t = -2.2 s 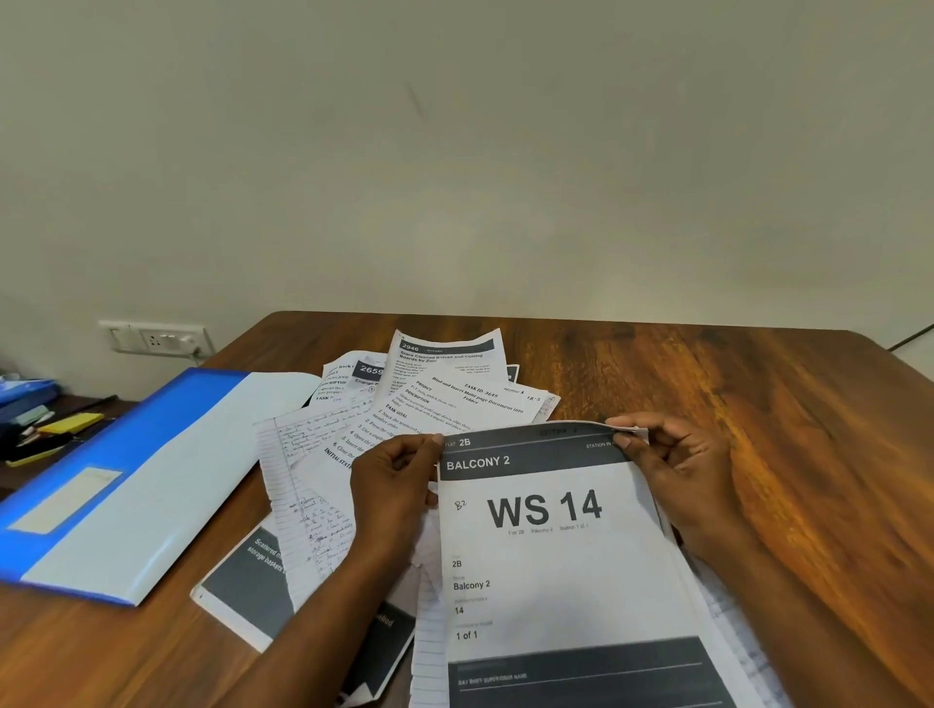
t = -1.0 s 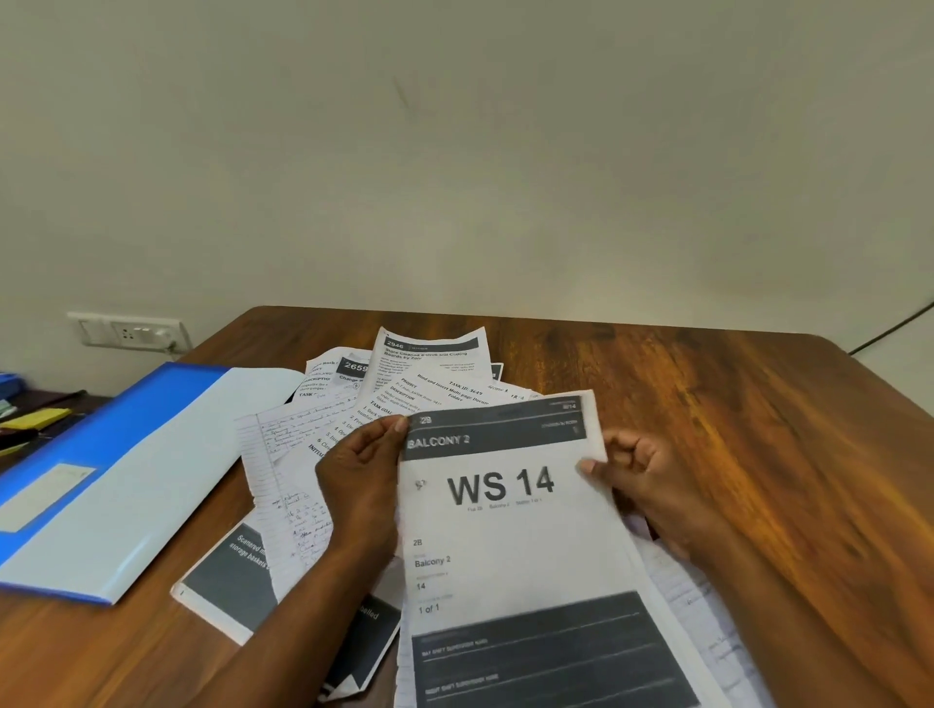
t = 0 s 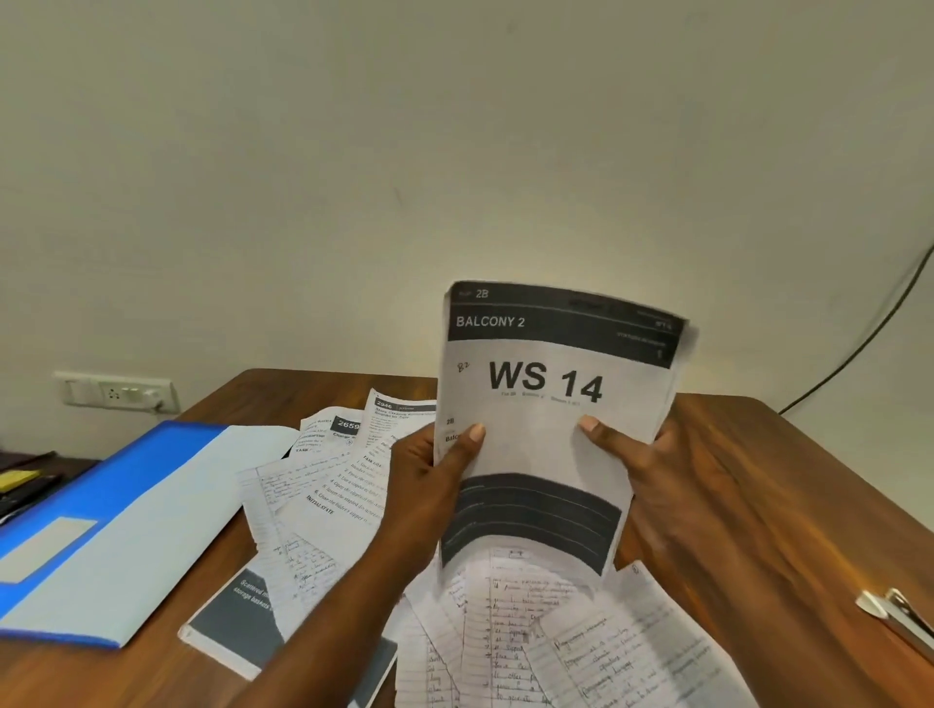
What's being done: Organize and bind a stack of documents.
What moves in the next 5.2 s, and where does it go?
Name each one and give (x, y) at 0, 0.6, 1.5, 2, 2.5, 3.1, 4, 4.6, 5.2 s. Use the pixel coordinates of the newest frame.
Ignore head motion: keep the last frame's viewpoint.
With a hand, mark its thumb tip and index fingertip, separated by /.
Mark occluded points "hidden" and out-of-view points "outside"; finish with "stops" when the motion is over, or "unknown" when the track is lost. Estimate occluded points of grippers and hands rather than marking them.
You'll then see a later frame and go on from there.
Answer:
WS 14 paper stack: (543, 431) (523, 444) (555, 432) (535, 452) (538, 466) (532, 459) (511, 486) (511, 490) (509, 501)
white and metal stapler: (900, 618) (900, 618) (900, 618) (900, 618) (900, 618) (900, 618) (900, 618) (900, 618) (876, 592)
left hand: (479, 432)/(477, 423) (480, 503)/(468, 490) (444, 417)/(453, 421) (454, 460)/(442, 436) (457, 490)/(446, 472) (452, 490)/(444, 479) (463, 518)/(413, 469) (608, 529)/(606, 527) (602, 552)/(603, 532)
right hand: (590, 412)/(606, 389) (544, 465)/(588, 436) (644, 399)/(632, 383) (614, 461)/(606, 439) (590, 500)/(610, 463) (579, 514)/(596, 487) (621, 522)/(626, 514) (626, 520)/(627, 518) (780, 542)/(817, 525)

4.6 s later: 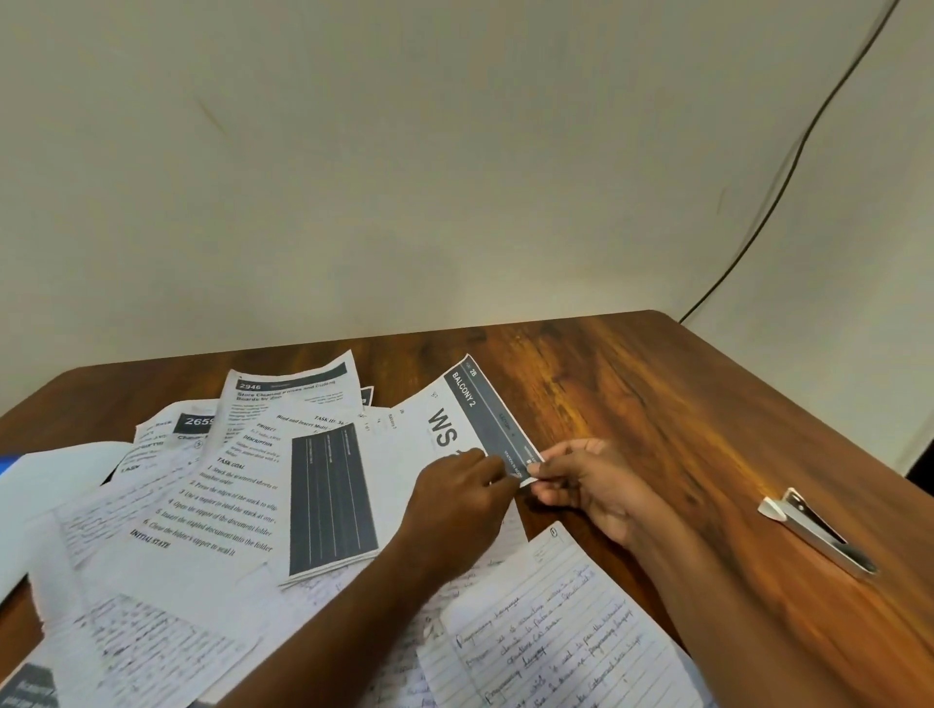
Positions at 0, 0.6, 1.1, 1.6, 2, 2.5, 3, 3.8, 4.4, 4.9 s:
white and metal stapler: (817, 533) (789, 515) (769, 502) (597, 481) (550, 506) (543, 491) (548, 497) (541, 495) (554, 496) (555, 501)
left hand: (511, 491)/(509, 489) (509, 515)/(508, 494) (510, 517)/(509, 497) (508, 511)/(508, 496) (512, 510)/(510, 496) (515, 503)/(510, 497) (514, 507)/(511, 496) (509, 493)/(505, 502) stops
right hand: (530, 476)/(532, 471) (686, 467)/(719, 441) (753, 532)/(779, 519) (597, 498)/(608, 483) (544, 498)/(550, 511) (537, 479)/(541, 499) (538, 482)/(538, 496) (527, 474)/(524, 487) (524, 452)/(527, 490) (525, 459)/(527, 490)

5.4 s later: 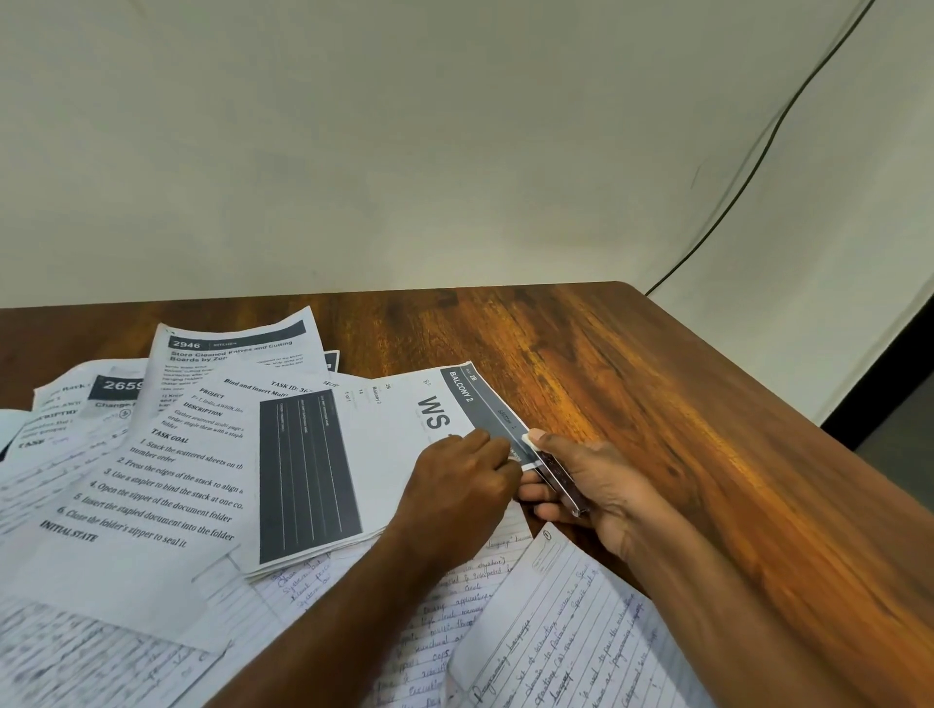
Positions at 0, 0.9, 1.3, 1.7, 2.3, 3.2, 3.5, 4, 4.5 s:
WS 14 paper stack: (382, 463) (382, 462) (381, 461) (393, 460) (504, 411) (504, 349) (556, 369) (638, 421) (623, 429)
white and metal stapler: (558, 476) (596, 494) (586, 511) stops
left hand: (505, 475)/(499, 483) (508, 479)/(503, 467) (506, 478)/(503, 461) (519, 451)/(506, 439) (472, 350)/(445, 315) (453, 332)/(446, 324) (515, 352)/(513, 342) (611, 425)/(593, 397) outside/(653, 638)
right hand: (524, 431)/(521, 461) (553, 447)/(575, 465) (546, 465)/(584, 458) (528, 418)/(530, 430) (679, 298)/(655, 302) (676, 403)/(674, 409) (677, 417)/(707, 403) (766, 433)/(798, 430) (749, 442)/(783, 433)

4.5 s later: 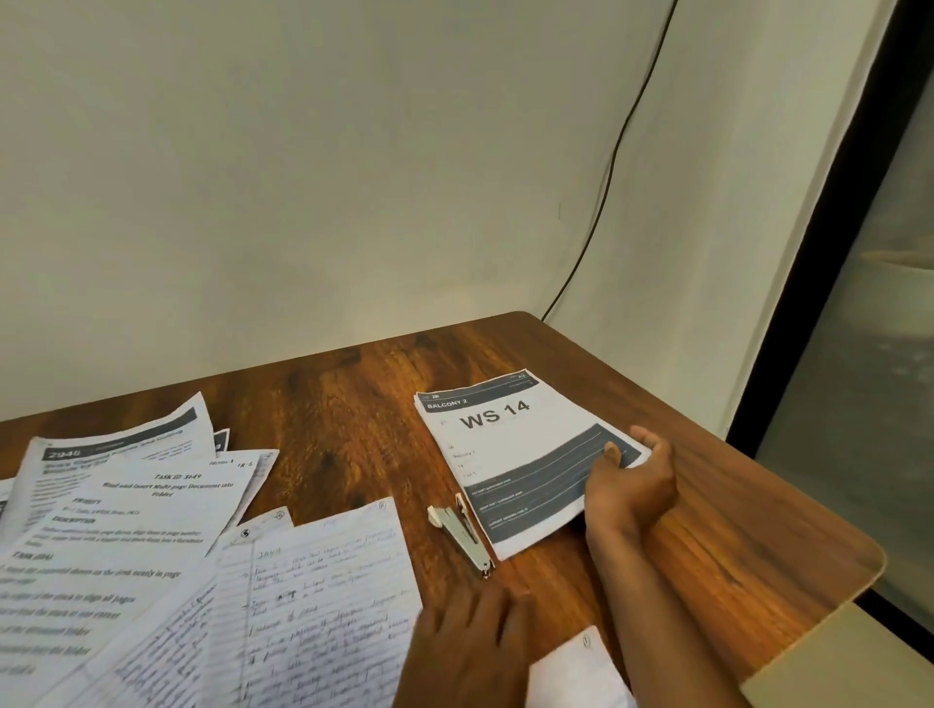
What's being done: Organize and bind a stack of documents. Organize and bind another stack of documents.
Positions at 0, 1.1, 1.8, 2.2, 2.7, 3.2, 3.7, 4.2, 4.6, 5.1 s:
printed sheet titled Task ID 3649: (109, 555) (109, 555) (109, 555) (109, 555) (109, 555) (109, 555) (109, 555) (135, 590) (178, 572) (170, 545)
handwritten lined sheet: (579, 676) (474, 643) (408, 651) (373, 648) (320, 647) (309, 655) (360, 564) (377, 519) stops
bunch of handwritten lined sheets: (306, 613) (306, 613) (306, 613) outside outside outside outside (64, 706) (50, 616) (50, 616)
left hand: outside/(524, 659) (381, 574)/(366, 553) outside/(297, 609) outside/(194, 608) outside/(166, 614) outside/(158, 617) (255, 667)/(227, 631) (158, 533)/(86, 481) (88, 522)/outside (7, 513)/(24, 509)
right hand: (611, 445)/(636, 431) (491, 477)/(504, 464) (341, 674)/(345, 574) (286, 692)/(315, 568) (252, 649)/(287, 556) (222, 625)/(280, 582) (211, 579)/(199, 529) (215, 535)/(235, 512) (213, 493)/(247, 460) (244, 453)/(254, 430)

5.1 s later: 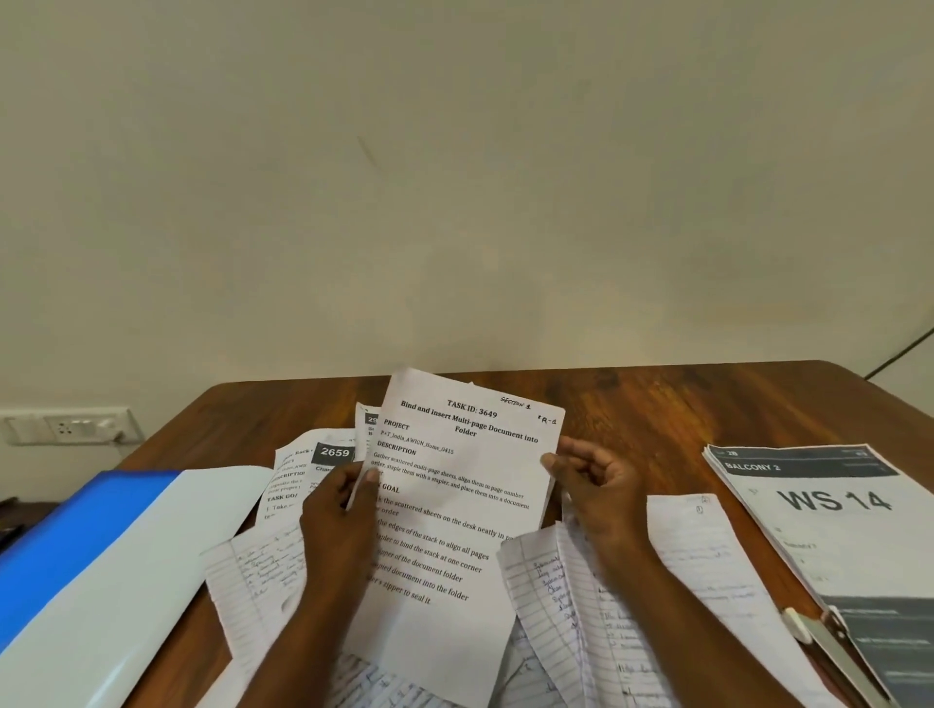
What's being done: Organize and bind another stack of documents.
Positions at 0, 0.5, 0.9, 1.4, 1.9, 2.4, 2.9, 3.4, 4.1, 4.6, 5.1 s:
printed sheet titled Task ID 3649: (450, 526) (462, 529) (456, 546) (414, 598) (522, 631) (517, 618) (521, 617) (530, 618) (538, 645) (528, 615) (528, 608)
printed sheet headed 2946: (369, 423) (369, 423) (369, 423) (369, 423) (369, 423) (428, 454) (434, 455) (431, 433) (438, 507) (450, 471) (466, 466)
left hand: (374, 465)/(382, 464) (394, 472)/(401, 472) (391, 474)/(410, 461) (346, 454)/(366, 456) (448, 550)/(438, 511) (405, 496)/(353, 471) (396, 503)/(373, 471) (376, 499)/(361, 470) (413, 558)/(354, 486) (397, 494)/(387, 460) (406, 471)/(392, 447)
right hand: (547, 465)/(554, 443) (556, 455)/(557, 446) (535, 427)/(534, 428) (511, 481)/(513, 483) (565, 552)/(568, 539) (560, 552)/(550, 540) (562, 553)/(552, 540) (576, 546)/(560, 525) (573, 564)/(556, 533) (573, 550)/(557, 534) (572, 537)/(561, 516)

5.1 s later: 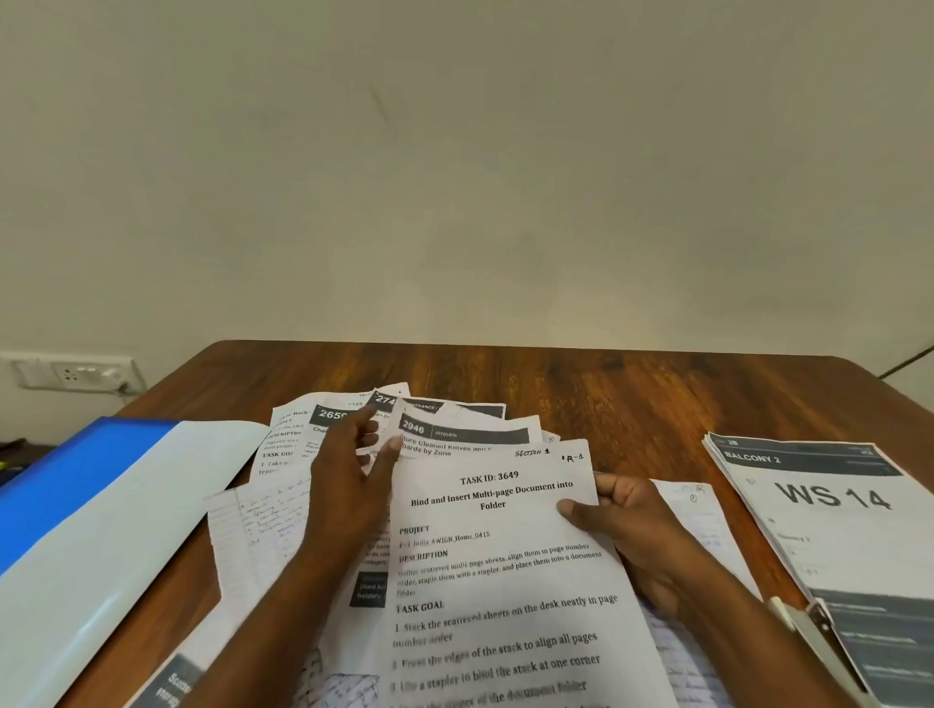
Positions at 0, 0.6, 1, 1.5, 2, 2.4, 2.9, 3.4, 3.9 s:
printed sheet titled Task ID 3649: (511, 577) (414, 568) (405, 546) (428, 509) (409, 484) (416, 547) (459, 660) (466, 654) (549, 650)
printed sheet headed 2946: (460, 435) (510, 437) (499, 418) (489, 383) (453, 312) (551, 403) (625, 595) (631, 602) (661, 487)
left hand: (398, 436)/(386, 411) (382, 468)/(383, 471) (361, 473)/(369, 468) (380, 468)/(380, 455) (338, 418)/(334, 404) (342, 474)/(347, 450) (386, 548)/(390, 526) (389, 551)/(393, 532) (462, 528)/(443, 518)
right hand: (560, 512)/(551, 491) (573, 470)/(571, 466) (515, 433)/(518, 431) (559, 390)/(560, 387) (541, 324)/(547, 320) (604, 398)/(599, 401) (624, 509)/(607, 508) (635, 513)/(616, 510) (641, 500)/(618, 500)

